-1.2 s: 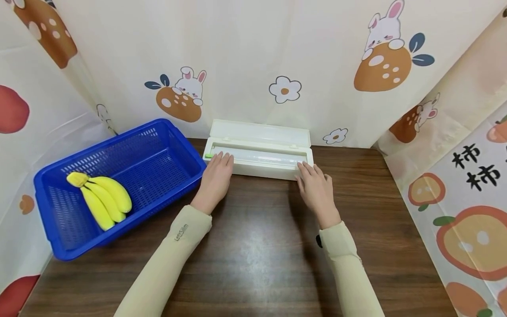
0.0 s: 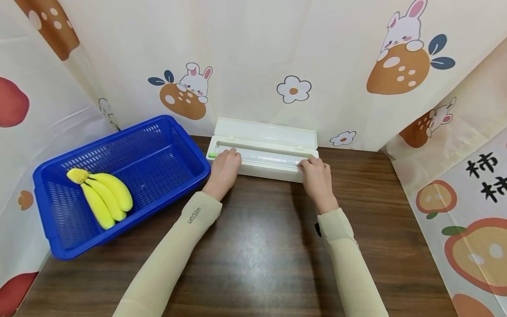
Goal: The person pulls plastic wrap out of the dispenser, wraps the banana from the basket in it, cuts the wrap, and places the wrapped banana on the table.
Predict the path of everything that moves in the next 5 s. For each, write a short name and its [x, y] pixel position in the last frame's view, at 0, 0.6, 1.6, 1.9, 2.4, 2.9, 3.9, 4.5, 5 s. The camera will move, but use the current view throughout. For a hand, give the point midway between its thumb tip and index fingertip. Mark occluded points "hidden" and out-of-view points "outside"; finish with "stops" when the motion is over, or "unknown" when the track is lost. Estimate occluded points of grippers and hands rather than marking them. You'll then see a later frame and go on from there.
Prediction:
left hand: [234, 160] [234, 156] [230, 158] [229, 159] [228, 158] [226, 157] [224, 154] [224, 151] [223, 148]
right hand: [300, 166] [304, 163] [303, 164] [305, 163] [308, 163] [309, 163] [314, 160] [318, 157] [320, 156]

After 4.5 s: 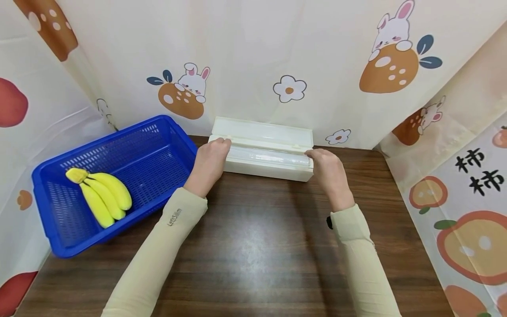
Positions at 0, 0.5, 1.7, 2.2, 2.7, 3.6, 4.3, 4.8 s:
clear plastic wrap: [265, 154] [267, 153] [268, 148] [269, 146] [271, 143] [272, 140] [273, 135] [275, 132]
left hand: [222, 149] [221, 146] [220, 138] [220, 134] [223, 127] [224, 116] [222, 107] [221, 100]
right hand: [314, 155] [315, 153] [322, 148] [326, 144] [330, 139] [336, 131] [342, 124] [346, 115]

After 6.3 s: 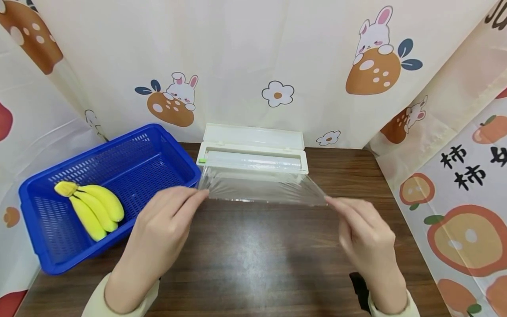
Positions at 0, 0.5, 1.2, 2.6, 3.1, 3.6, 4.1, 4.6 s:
clear plastic wrap: [261, 183] [254, 213] [253, 219] stops
left hand: [199, 195] [200, 252] [211, 266] [197, 242] [166, 214] [117, 203] [97, 194] [90, 181]
right hand: [340, 204] [313, 259] [295, 266] [304, 234] [310, 189] [307, 172] [302, 169] [302, 168]

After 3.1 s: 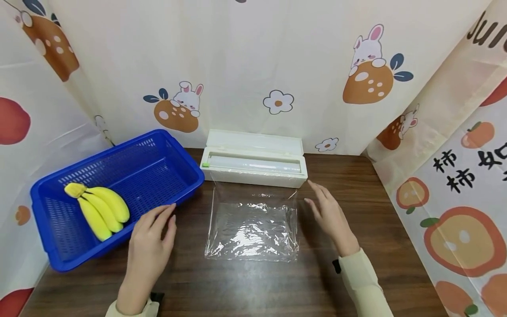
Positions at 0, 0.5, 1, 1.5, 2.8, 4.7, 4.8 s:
bunch of yellow bananas: [102, 210] [102, 210] [102, 210] [102, 210] [102, 213] [121, 200] [121, 199]
left hand: [172, 213] [126, 201] [108, 193] [101, 181] [110, 188] [121, 189] [122, 188]
right hand: [309, 191] [306, 176] [302, 173] stops

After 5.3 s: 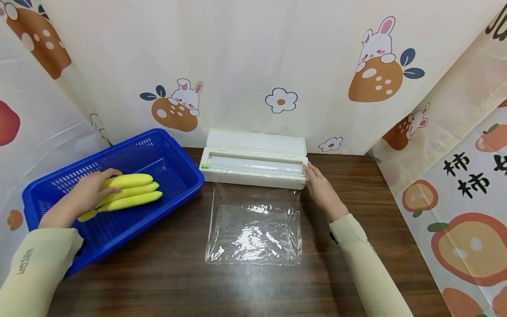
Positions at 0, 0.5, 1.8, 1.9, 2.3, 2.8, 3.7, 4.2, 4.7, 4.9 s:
bunch of yellow bananas: [122, 194] [124, 186] [136, 174] [138, 174] [146, 175] [163, 178] [209, 191] [227, 203] [244, 213] [249, 215]
left hand: [118, 182] [117, 173] [126, 159] [128, 159] [137, 160] [157, 164] [205, 181] [225, 195] [243, 205] [249, 209]

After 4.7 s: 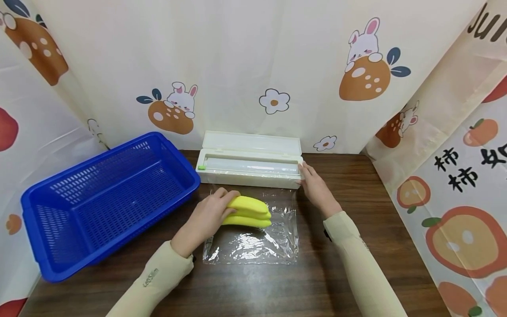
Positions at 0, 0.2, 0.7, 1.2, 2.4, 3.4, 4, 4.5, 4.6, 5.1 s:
bunch of yellow bananas: [239, 211] [244, 214] [255, 218] [256, 220] [252, 226] stops
clear plastic wrap: [251, 221] [251, 221] [251, 221] [251, 221] [251, 221] [252, 220] [254, 217] [254, 212] stops
left hand: [238, 204] [243, 207] [254, 212] [255, 215] [236, 233] [211, 262] [215, 254] [218, 242] [218, 241] [219, 238]
right hand: [300, 172] [300, 172] [300, 172] [300, 172] [300, 177] [297, 251] [296, 254] [296, 240] [295, 239] [293, 234]

